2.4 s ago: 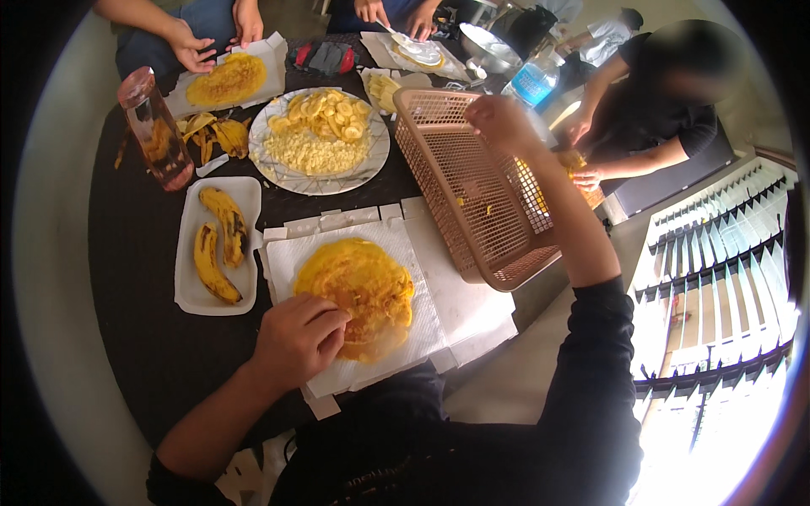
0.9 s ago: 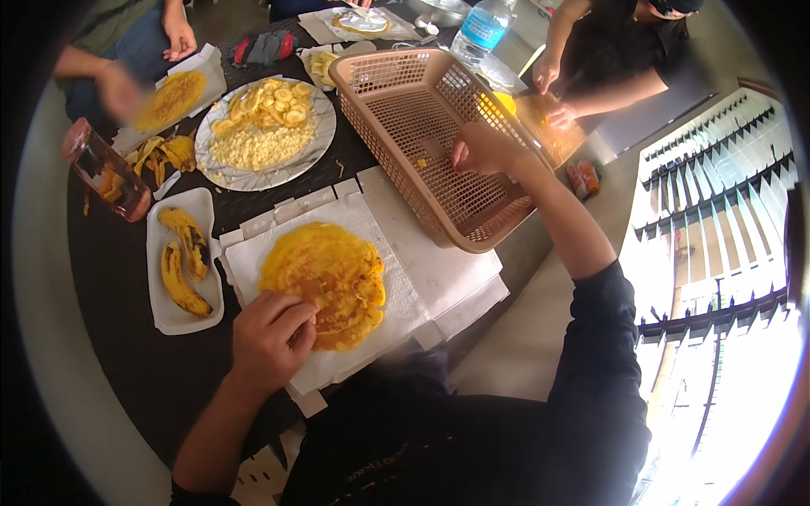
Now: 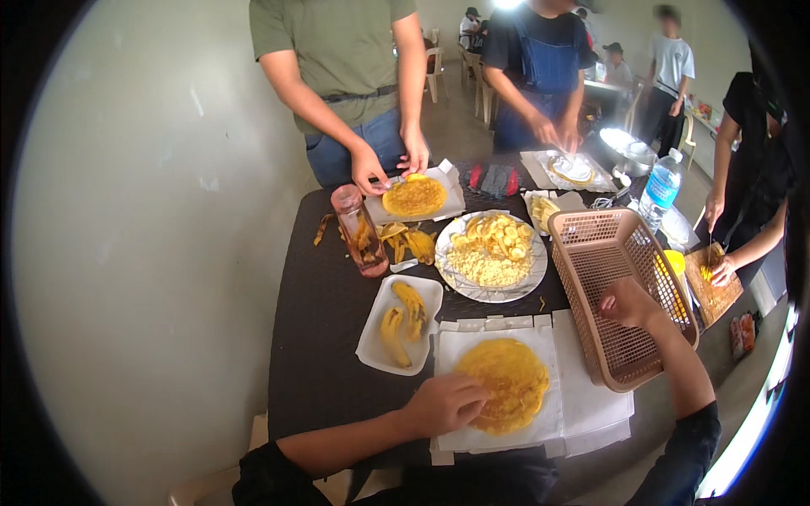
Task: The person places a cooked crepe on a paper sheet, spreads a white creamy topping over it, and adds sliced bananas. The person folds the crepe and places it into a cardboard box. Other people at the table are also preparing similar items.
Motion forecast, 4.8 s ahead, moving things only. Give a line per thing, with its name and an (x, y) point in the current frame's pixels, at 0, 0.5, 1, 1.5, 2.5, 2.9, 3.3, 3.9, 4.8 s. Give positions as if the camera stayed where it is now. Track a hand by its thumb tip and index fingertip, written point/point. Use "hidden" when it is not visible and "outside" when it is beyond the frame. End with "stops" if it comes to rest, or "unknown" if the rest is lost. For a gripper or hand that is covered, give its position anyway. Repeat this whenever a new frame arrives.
right hand: (602, 312)/(601, 311) (617, 284)/(617, 280) (607, 298)/(604, 297) (604, 301)/(604, 300) (617, 293)/(617, 293) (605, 297)/(605, 294) (601, 301)/(597, 300) (603, 302)/(599, 300) (611, 293)/(604, 287)

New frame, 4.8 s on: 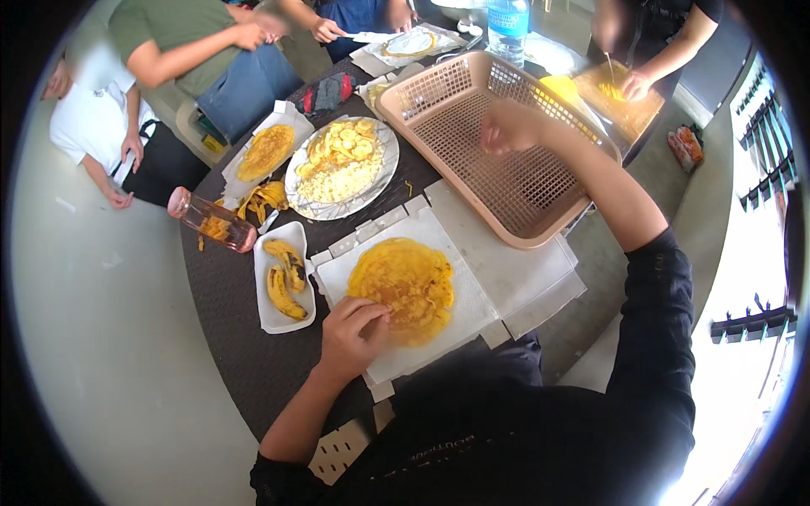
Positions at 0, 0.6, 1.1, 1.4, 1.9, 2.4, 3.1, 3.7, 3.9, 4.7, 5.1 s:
right hand: (495, 147)/(485, 144) (486, 154)/(485, 154) (497, 137)/(492, 137) (496, 142)/(492, 141) (493, 146)/(488, 140) (497, 144)/(490, 143) (501, 131)/(498, 130) (504, 135)/(504, 136) (500, 138)/(503, 139) (479, 121)/(476, 123) (477, 122)/(471, 122)

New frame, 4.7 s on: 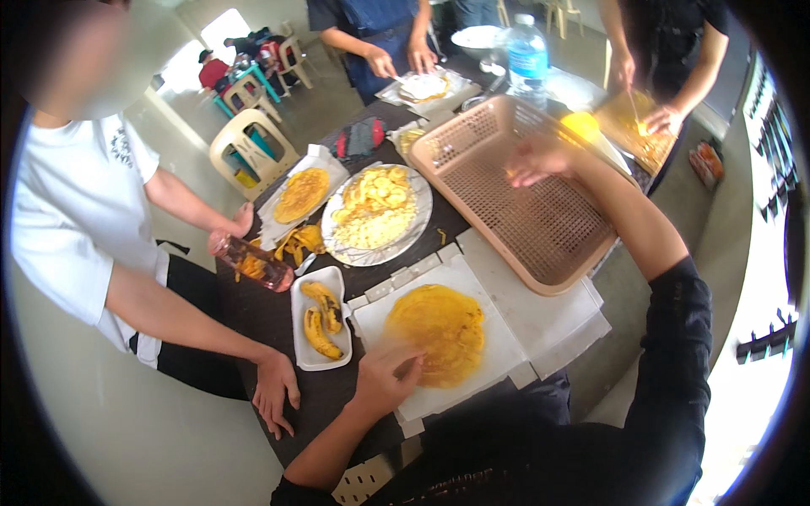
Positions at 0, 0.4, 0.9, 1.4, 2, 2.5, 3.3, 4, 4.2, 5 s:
left hand: (418, 359)/(419, 352) (415, 360)/(417, 353) (416, 359)/(416, 355) (418, 361)/(420, 355) (425, 356)/(424, 349) (429, 351)/(427, 346) (433, 339)/(430, 335) (439, 333)/(436, 330) (441, 329)/(438, 327) (446, 319)/(444, 316)
right hand: (508, 165)/(505, 168) (505, 167)/(500, 167) (511, 186)/(507, 186) (511, 176)/(508, 178) (514, 178)/(512, 179) (512, 172)/(516, 167) (511, 162)/(513, 155) (474, 178)/(465, 175) (473, 170)/(461, 173) (468, 182)/(456, 187)

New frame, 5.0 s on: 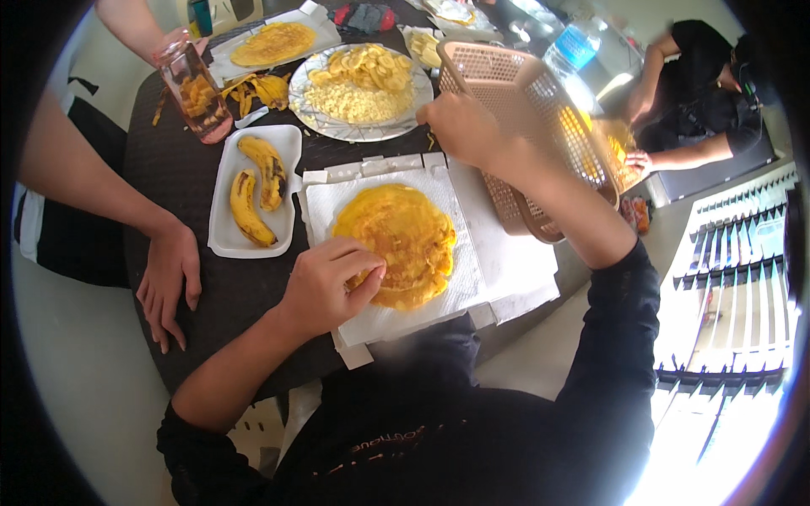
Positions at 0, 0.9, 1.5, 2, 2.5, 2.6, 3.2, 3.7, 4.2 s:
left hand: (375, 270)/(374, 265) (324, 224)/(328, 218) (250, 258)/(246, 245) (212, 369)/(213, 360) (209, 351)/(205, 349) (208, 351)/(204, 348) (232, 355)/(230, 351) (244, 353)/(242, 349) (241, 357)/(240, 353)
right hand: (444, 123)/(427, 122) (421, 119)/(415, 115) (347, 119)/(345, 113) (153, 253)/(154, 247) (253, 300)/(247, 289) (257, 294)/(251, 282) (272, 302)/(275, 296) (288, 299)/(289, 294) (283, 303)/(287, 296)

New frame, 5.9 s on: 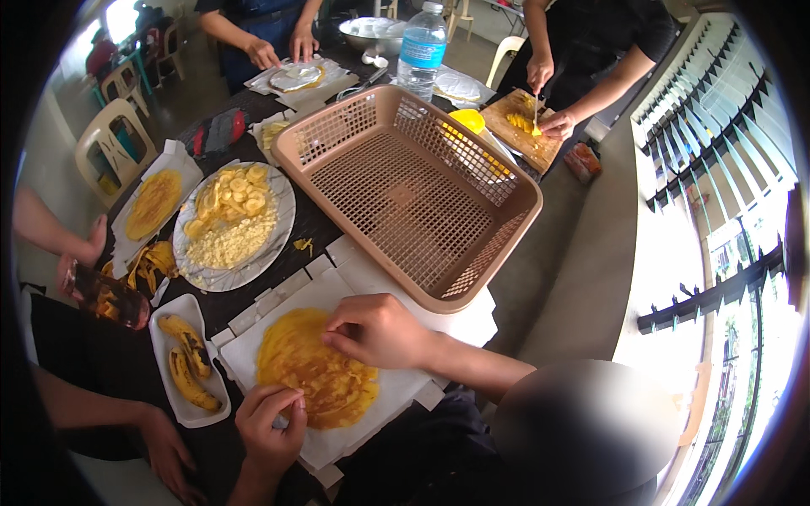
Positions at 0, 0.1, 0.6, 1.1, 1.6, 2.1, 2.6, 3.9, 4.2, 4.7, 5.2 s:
round yellow crepe: (318, 367) (318, 367) (318, 367) (318, 367) (318, 367) (318, 367) (318, 367) (318, 367) (318, 367) (323, 349) (320, 349)
left hand: (297, 401)/(296, 396) (302, 400)/(301, 395) (314, 390)/(312, 382) (317, 383)/(315, 379) (321, 380)/(318, 371) (319, 381)/(318, 374) (314, 377)/(313, 371) (341, 407)/(331, 353) (306, 419)/(308, 386) (310, 414)/(307, 395) (308, 412)/(310, 399)
right hand: (328, 341)/(335, 333) (331, 341)/(336, 332) (342, 330)/(346, 323) (347, 324)/(351, 317) (349, 318)/(353, 311) (353, 316)/(357, 309) (352, 314)/(355, 308) (354, 293)/(357, 286) (359, 314)/(362, 291) (372, 348)/(370, 315) (362, 361)/(369, 296)

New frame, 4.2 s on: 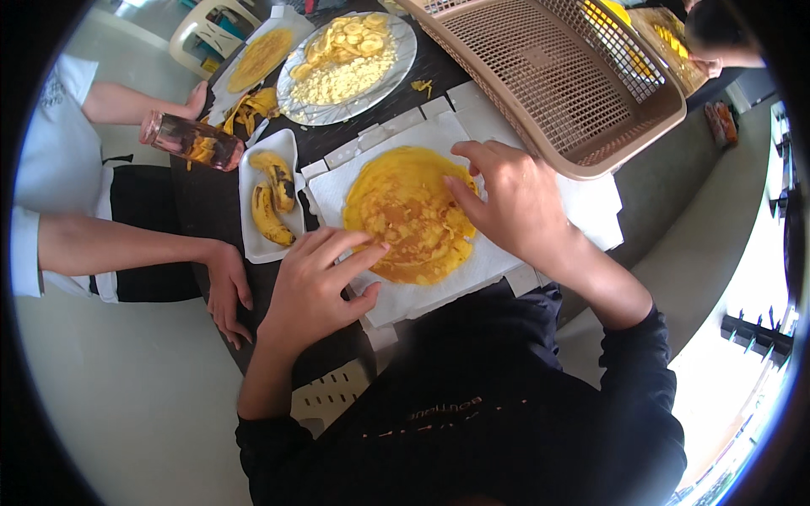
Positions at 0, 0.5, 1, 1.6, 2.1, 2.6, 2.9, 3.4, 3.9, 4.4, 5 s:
round yellow crepe: (411, 214) (408, 215) (405, 214) (408, 210) (410, 206) (410, 201) (407, 198) (401, 193) (397, 201) (408, 211) (401, 212)
left hand: (367, 286)/(378, 250) (373, 282)/(375, 260) (372, 279)/(378, 265) (364, 258)/(366, 251) (382, 232)/(380, 222) (400, 212)/(399, 199) (393, 211)/(392, 197) (385, 213)/(383, 203) (354, 153)/(350, 138) (383, 185)/(381, 182) (383, 218)/(378, 214)
right hand: (455, 184)/(464, 159) (458, 224)/(467, 187) (442, 235)/(469, 164) (427, 253)/(448, 170) (421, 262)/(426, 191) (427, 247)/(422, 204) (426, 244)/(419, 213) (427, 248)/(419, 229) (419, 264)/(434, 206) (430, 260)/(446, 211) (435, 235)/(446, 199)

